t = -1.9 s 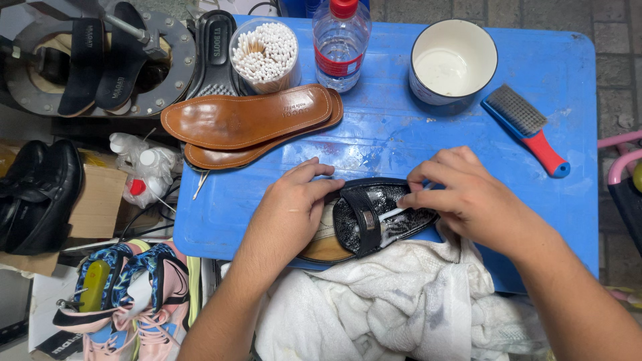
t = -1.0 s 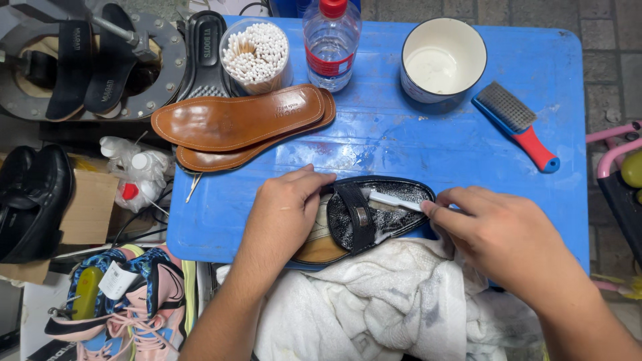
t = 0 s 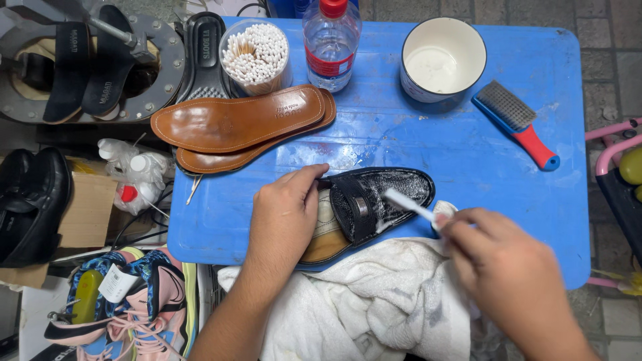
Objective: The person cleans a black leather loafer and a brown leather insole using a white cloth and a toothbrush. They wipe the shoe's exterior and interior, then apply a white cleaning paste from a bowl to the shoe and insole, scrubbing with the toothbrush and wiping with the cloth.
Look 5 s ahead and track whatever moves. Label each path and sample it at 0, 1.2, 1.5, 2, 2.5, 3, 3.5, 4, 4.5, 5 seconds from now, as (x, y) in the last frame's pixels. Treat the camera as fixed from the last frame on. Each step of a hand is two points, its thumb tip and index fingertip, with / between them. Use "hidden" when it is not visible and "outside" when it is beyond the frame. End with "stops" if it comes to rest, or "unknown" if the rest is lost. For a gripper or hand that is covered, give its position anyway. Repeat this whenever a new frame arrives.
black leather loafer: (349, 213) (345, 198) (345, 196) (345, 196) (345, 196) (346, 192) (342, 188) (333, 189) stops
white toothbrush: (431, 217) (497, 169) (507, 179) (514, 181) stops
white towel: (371, 299) (371, 299) (371, 299) (471, 299) (427, 318) (476, 275) (406, 273) (398, 271) (395, 278) (399, 268)
left hand: (315, 180)/(325, 163) (312, 177)/(320, 158) (355, 235)/(364, 212) (384, 278)/(376, 249) (450, 289)/(449, 270) (340, 211)/(333, 207) (341, 216)/(343, 206) (347, 207)/(363, 170) (339, 198)/(357, 164) (325, 192)/(353, 166)
right hand: (449, 235)/(449, 226) (496, 183)/(501, 172) (493, 201)/(508, 187) (607, 235)/(638, 192) (450, 284)/(431, 254) (567, 218)/(544, 197) (394, 199)/(395, 179) (405, 220)/(397, 198) (404, 234)/(394, 224) (469, 183)/(465, 157)

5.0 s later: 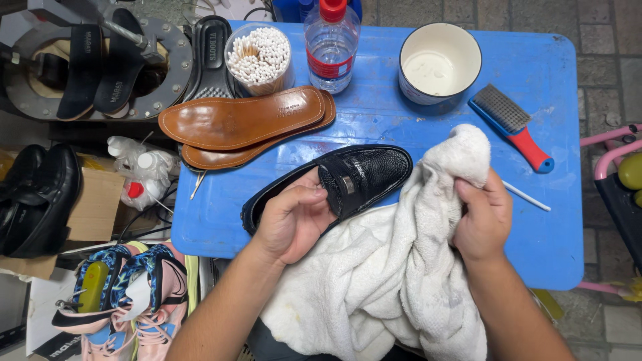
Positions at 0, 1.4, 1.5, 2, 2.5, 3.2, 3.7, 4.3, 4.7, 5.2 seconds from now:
black leather loafer: (327, 190) (323, 192) (326, 195) (323, 189) (319, 187) (318, 187) (316, 187) (311, 184) (332, 172) (359, 171)
white towel: (391, 266) (374, 278) (374, 279) (391, 278) (374, 277) (371, 281) (369, 276) (386, 269) (434, 259) (485, 275)
left hand: (319, 190)/(348, 166) (266, 196)/(341, 166) (268, 197)/(344, 170) (280, 176)/(337, 158) (269, 169)/(335, 153) (268, 165)/(332, 152) (310, 182)/(334, 160) (287, 179)/(288, 154) (289, 179)/(287, 170) (340, 196)/(350, 185)
right hand: (461, 184)/(457, 159) (387, 229)/(372, 206) (406, 231)/(390, 209) (486, 213)/(479, 205) (391, 218)/(382, 189) (375, 224)/(366, 202) (361, 212)/(362, 183) (454, 199)/(447, 160) (573, 232)/(535, 198) outside/(640, 228)

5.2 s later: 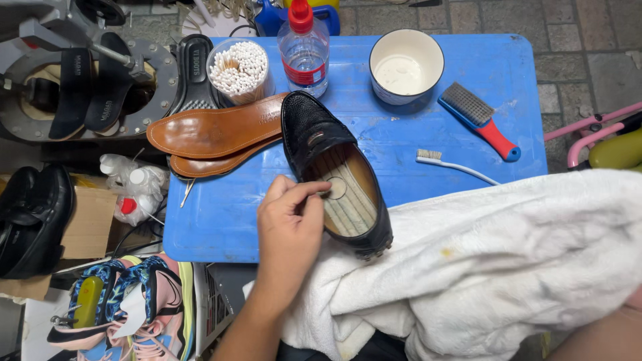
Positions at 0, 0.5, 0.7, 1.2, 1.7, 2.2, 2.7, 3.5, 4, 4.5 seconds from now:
black leather loafer: (333, 172) (376, 181) (370, 188) (357, 179) (351, 183) stops
white towel: (461, 266) (463, 271) (457, 262) (338, 253) (285, 233) (313, 252) (334, 254) (338, 257) (333, 252) (338, 248)
left hand: (316, 196)/(326, 186) (393, 243)/(382, 208) (367, 235)/(373, 212) (327, 217)/(343, 139) (325, 221)/(336, 145) (324, 223)/(337, 146) (327, 221)/(335, 157) (327, 223)/(335, 146) (328, 224)/(336, 143) (327, 226)/(340, 140)
right hand: (641, 250)/(597, 211) (586, 247)/(564, 202) (571, 246)/(558, 196) (447, 230)/(481, 157) (366, 225)/(360, 175) (362, 233)/(360, 178) (361, 234)/(355, 187) (364, 225)/(354, 184) (364, 229)/(358, 187) (367, 221)/(355, 213)

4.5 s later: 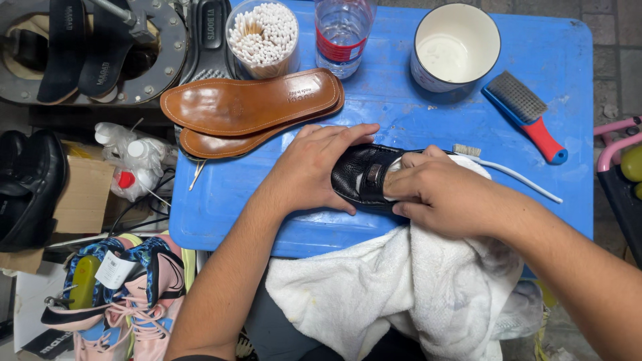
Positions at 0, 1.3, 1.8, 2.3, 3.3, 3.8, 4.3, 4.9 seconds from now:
black leather loafer: (381, 178) (400, 190) (405, 192) (428, 194) (350, 240) (343, 203) (350, 190) (344, 185)
white toothbrush: (509, 171) (509, 171) (509, 171) (509, 171) (509, 171) (571, 180) (558, 63) (526, 47)
left hand: (352, 220)/(377, 127) (341, 217)/(359, 131) (345, 217)/(363, 136) (438, 249)/(413, 210) (355, 197)/(353, 185) (306, 228)/(313, 165) (334, 200)/(319, 205) (336, 192)/(325, 197)
right hand: (399, 218)/(384, 208) (416, 206)/(428, 184) (480, 204)/(479, 192) (577, 209)/(607, 209) (513, 183)/(511, 188) (495, 169)/(504, 160) (495, 72)/(506, 61) (485, 51)/(490, 47)

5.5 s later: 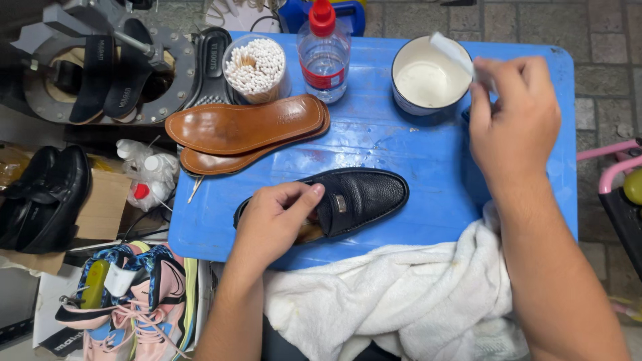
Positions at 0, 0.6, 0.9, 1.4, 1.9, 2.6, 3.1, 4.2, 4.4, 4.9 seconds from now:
black leather loafer: (324, 207) (317, 205) (316, 208) (314, 207) (312, 195) (317, 194) (318, 195) (310, 190) stops
white toothbrush: (471, 68) (361, 175) (356, 180) (360, 182) (358, 195) (367, 185) (373, 174) (362, 167) (362, 168) (346, 156)
left hand: (319, 187)/(320, 199) (303, 182)/(301, 203) (303, 182)/(302, 208) (295, 188)/(296, 209) (284, 170)/(296, 195) (292, 171)/(306, 202) (299, 173)/(304, 197) (289, 165)/(300, 189) (291, 168)/(301, 191) (282, 167)/(308, 188)
right hand: (473, 89)/(477, 76) (367, 185)/(359, 170) (362, 189)/(357, 176) (365, 189)/(361, 179) (368, 198)/(366, 186) (373, 190)/(372, 181) (381, 179)/(371, 170) (369, 173)/(367, 165) (365, 174)/(367, 166) (365, 168)/(348, 152)

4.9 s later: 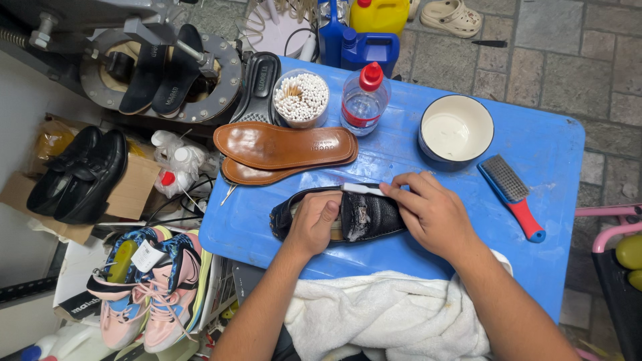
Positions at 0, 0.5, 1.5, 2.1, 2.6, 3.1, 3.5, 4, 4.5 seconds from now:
black leather loafer: (344, 215) (346, 214) (347, 216) (347, 220) (351, 222) (357, 226) stops
white toothbrush: (384, 192) (380, 225) (366, 219) (367, 228) (434, 250) (485, 230) (487, 238) stops
white towel: (386, 315) (386, 315) (386, 315) (386, 315) (386, 315) (386, 315) (435, 324) (432, 321) (420, 309)
left hand: (332, 201)/(344, 212) (332, 203)/(340, 214) (309, 247)/(281, 186) (306, 246)/(280, 185) (306, 253)/(276, 175) (375, 277)/(368, 256) (438, 341)/(451, 321) (427, 337)/(432, 304) (358, 208)/(351, 222)
right hand: (400, 204)/(387, 188) (402, 244)/(397, 225) (395, 227)/(393, 210) (397, 240)/(397, 225) (434, 250)/(435, 234) (475, 219)/(480, 207) (503, 253)/(531, 259) (496, 270)/(491, 267) (533, 230)/(527, 236)

